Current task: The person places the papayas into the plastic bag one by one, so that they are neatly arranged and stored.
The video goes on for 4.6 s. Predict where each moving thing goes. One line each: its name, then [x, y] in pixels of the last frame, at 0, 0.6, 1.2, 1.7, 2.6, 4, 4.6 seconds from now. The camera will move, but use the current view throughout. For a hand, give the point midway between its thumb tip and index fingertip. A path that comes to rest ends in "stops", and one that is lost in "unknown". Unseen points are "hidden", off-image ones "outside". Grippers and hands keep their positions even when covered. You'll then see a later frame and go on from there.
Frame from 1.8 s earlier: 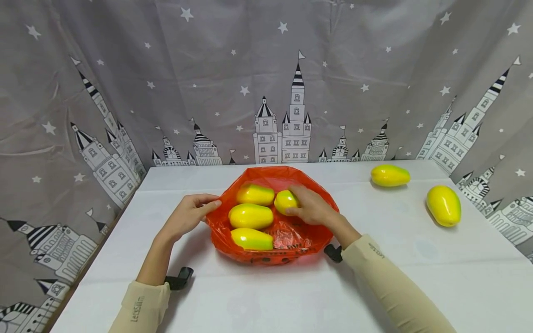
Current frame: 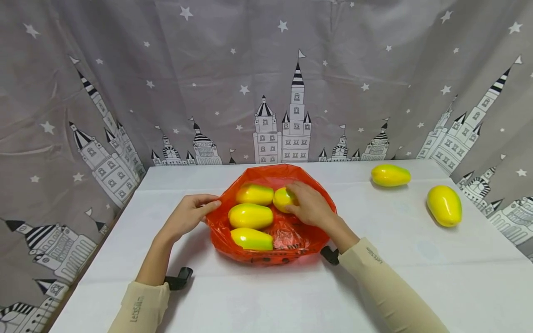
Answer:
right hand: [275, 196] [277, 194] [275, 194] [271, 194] [287, 199] [323, 203] [345, 204]

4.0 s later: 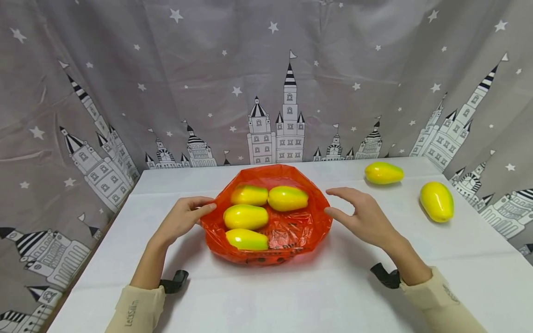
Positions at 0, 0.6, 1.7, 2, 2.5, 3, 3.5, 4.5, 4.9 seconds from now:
yellow-green papaya: [436, 202] [436, 202] [436, 202] [436, 202] [436, 202] [436, 202] [433, 202] [427, 205] [426, 205]
right hand: [316, 202] [338, 202] [380, 194] [391, 196] [408, 195] [419, 191] [416, 189] stops

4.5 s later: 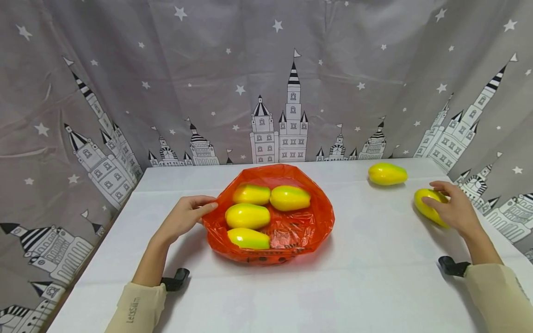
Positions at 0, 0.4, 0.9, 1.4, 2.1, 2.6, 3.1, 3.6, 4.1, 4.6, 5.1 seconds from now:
yellow-green papaya: [431, 207] [430, 207] [428, 209] [427, 209] [428, 211] [428, 210] [422, 204] [405, 204] [389, 207] [369, 212] [339, 218]
right hand: [414, 189] [416, 190] [415, 196] [413, 199] [414, 199] [414, 199] [408, 193] [390, 194] [373, 198] [354, 203] [325, 213]

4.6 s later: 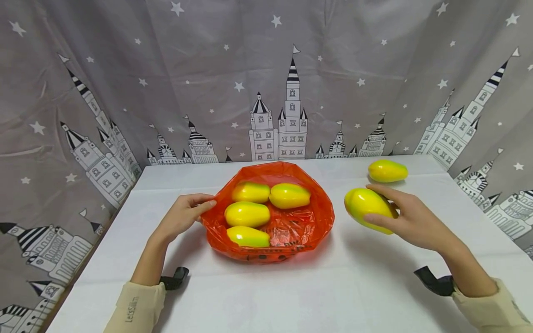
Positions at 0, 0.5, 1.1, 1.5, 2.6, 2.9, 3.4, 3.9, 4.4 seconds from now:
yellow-green papaya: [370, 210] [339, 217] [308, 223] [298, 217] [290, 209] [288, 209] [286, 212] stops
right hand: [354, 201] [324, 212] [291, 221] [283, 213] [274, 205] [272, 206] [271, 209] [272, 211] [273, 212]

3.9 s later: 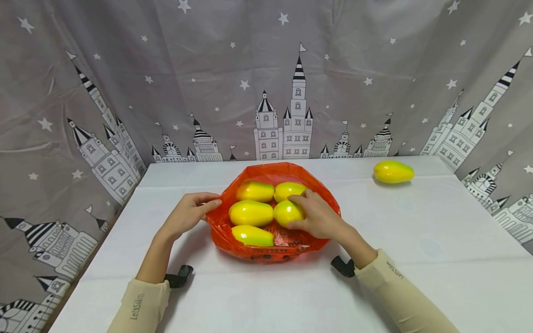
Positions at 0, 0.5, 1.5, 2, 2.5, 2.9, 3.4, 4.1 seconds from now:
right hand: [277, 211] [277, 212] [277, 211] [292, 202] [333, 183] [356, 179] [370, 173] [374, 168]

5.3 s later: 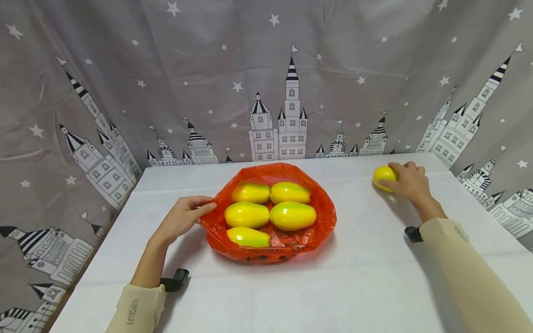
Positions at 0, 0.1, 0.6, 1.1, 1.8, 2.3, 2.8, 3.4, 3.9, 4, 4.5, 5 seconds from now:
yellow-green papaya: [386, 179] [386, 179] [383, 182] [383, 182] [384, 182] [382, 180] [371, 179] [346, 182] [326, 192] [322, 194] [298, 210] [285, 227]
right hand: [373, 172] [372, 173] [369, 171] [370, 174] [371, 175] [366, 174] [356, 172] [330, 177] [310, 188] [305, 190] [281, 207] [267, 227]

